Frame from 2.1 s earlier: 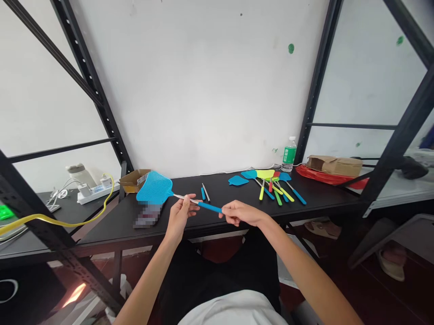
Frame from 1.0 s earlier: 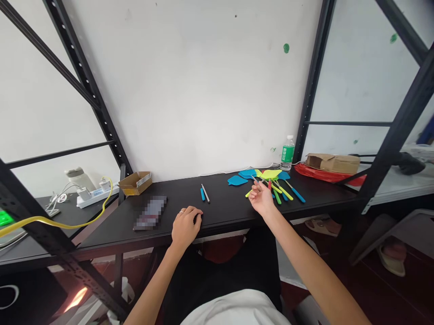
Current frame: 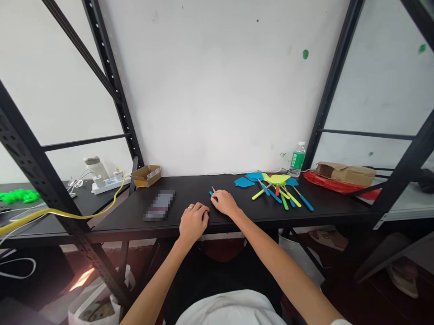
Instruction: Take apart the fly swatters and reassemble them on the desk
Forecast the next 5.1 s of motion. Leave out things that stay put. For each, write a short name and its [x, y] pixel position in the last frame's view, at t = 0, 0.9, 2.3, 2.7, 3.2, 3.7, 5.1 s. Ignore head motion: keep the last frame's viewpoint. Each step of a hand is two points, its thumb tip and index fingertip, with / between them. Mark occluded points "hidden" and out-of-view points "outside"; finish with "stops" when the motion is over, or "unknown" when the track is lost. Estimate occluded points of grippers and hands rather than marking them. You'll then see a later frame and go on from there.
blue swatter handle: [212, 194] [213, 201] [199, 200] [198, 207] [204, 212] stops
metal swatter rod: [214, 190] [215, 192] [230, 187] [238, 196] [229, 201] stops
left hand: [206, 211]/[209, 213] [206, 212]/[210, 213] [196, 200]/[200, 196] [203, 205]/[207, 203] [210, 211]/[211, 208] stops
right hand: [213, 198]/[212, 199] [220, 198]/[220, 198] [228, 186]/[226, 187] [243, 189]/[236, 194] [234, 195]/[232, 198] [234, 196]/[230, 200] [246, 189]/[228, 195]

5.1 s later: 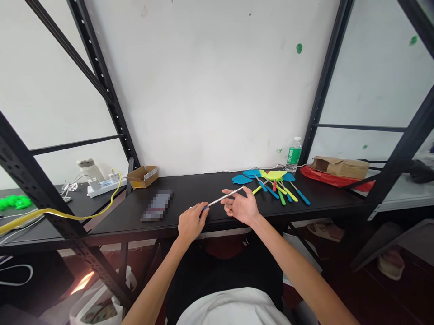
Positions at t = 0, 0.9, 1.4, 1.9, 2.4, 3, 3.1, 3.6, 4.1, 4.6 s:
right hand: [243, 186]/[225, 192] [241, 187]/[236, 193] [240, 188]/[232, 189] [238, 187]/[239, 188] [236, 189]/[236, 192] [229, 195]/[231, 202] [229, 195]/[231, 202] [229, 195]/[232, 204] [229, 196]/[233, 205] [228, 190]/[226, 191]

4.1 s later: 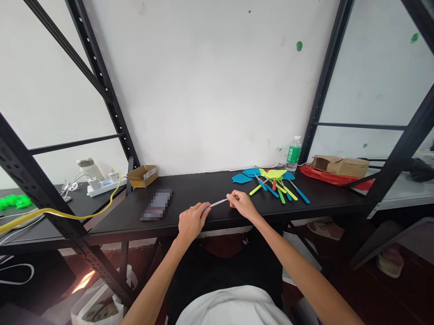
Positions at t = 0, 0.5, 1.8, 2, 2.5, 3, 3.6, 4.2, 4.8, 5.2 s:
blue swatter head: [241, 179] [241, 179] [228, 186] [227, 188] [235, 190] [239, 189] stops
right hand: [228, 195]/[233, 203] [228, 189]/[226, 190] [224, 190]/[234, 180] [224, 192]/[233, 178] [234, 189]/[235, 186] [239, 188]/[241, 184] stops

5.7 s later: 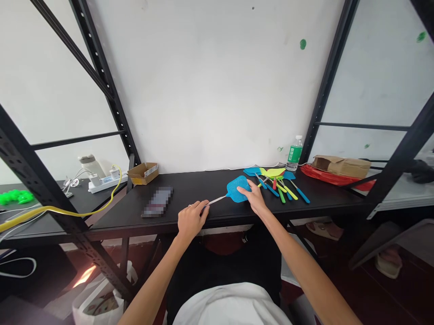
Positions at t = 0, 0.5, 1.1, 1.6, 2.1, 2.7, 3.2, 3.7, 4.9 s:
blue fly swatter: [260, 179] [260, 179] [260, 179] [260, 179] [260, 179] [253, 180] [253, 181] [237, 182] hidden
blue swatter handle: [201, 209] [200, 205] [199, 202] [196, 200] [196, 201] [196, 201] [196, 202] [196, 197] [204, 200]
metal swatter rod: [217, 200] [217, 199] [210, 190] [206, 187] [206, 187] [206, 188] [207, 189] [202, 184] [200, 192]
blue swatter head: [238, 189] [237, 188] [228, 175] [219, 171] [221, 171] [221, 172] [221, 172] [212, 168] [194, 182]
yellow-green fly swatter: [265, 181] [265, 181] [265, 181] [266, 180] [266, 179] [262, 181] [261, 180] [245, 181] hidden
bunch of colorful fly swatters: [279, 183] [279, 183] [279, 183] [279, 183] [279, 179] [271, 179] [268, 179] [255, 181] [219, 189]
blue fly swatter: [295, 186] [295, 186] [295, 186] [295, 186] [295, 186] [293, 183] [285, 183] [271, 182] [236, 187]
left hand: [208, 207]/[208, 203] [207, 207]/[207, 202] [201, 204]/[203, 196] [196, 204]/[203, 197] [196, 205]/[204, 199] [197, 205]/[204, 199] [197, 205]/[205, 199] [198, 204]/[202, 195] [222, 217]/[223, 201]

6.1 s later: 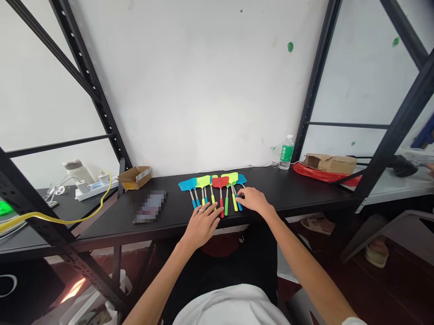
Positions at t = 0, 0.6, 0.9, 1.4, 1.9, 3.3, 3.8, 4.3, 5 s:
bunch of colorful fly swatters: [216, 192] [215, 192] [211, 192] [209, 192] [208, 192] [197, 189] stops
blue fly swatter: [243, 188] [236, 190] [227, 191] [226, 192] [225, 192] [250, 183] [232, 191] [227, 192] [227, 193]
left hand: [218, 219]/[225, 208] [217, 218]/[220, 206] [218, 220]/[222, 205] [217, 218]/[219, 207] [216, 218]/[221, 206] [196, 208]/[200, 203] [207, 209]/[209, 199] [206, 208]/[205, 205] [205, 207]/[207, 213]
right hand: [238, 198]/[238, 196] [231, 199]/[229, 195] [223, 203]/[220, 200] [224, 200]/[223, 203] [223, 204]/[216, 201] [251, 187]/[253, 190] [226, 188]/[219, 195] [232, 184]/[229, 188] [229, 188]/[230, 190]

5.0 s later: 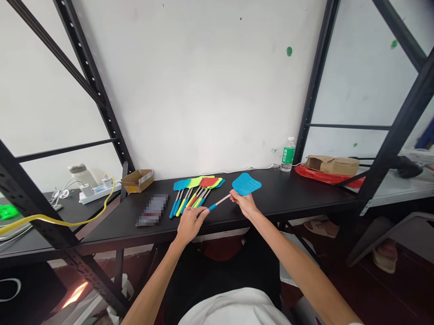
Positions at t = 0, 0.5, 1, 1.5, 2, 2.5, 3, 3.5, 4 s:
right hand: [231, 191]/[231, 193] [232, 189]/[232, 191] [237, 184]/[229, 190] [236, 186]/[227, 193] [231, 190]/[226, 195] [231, 189]/[227, 192] [232, 188]/[230, 192] stops

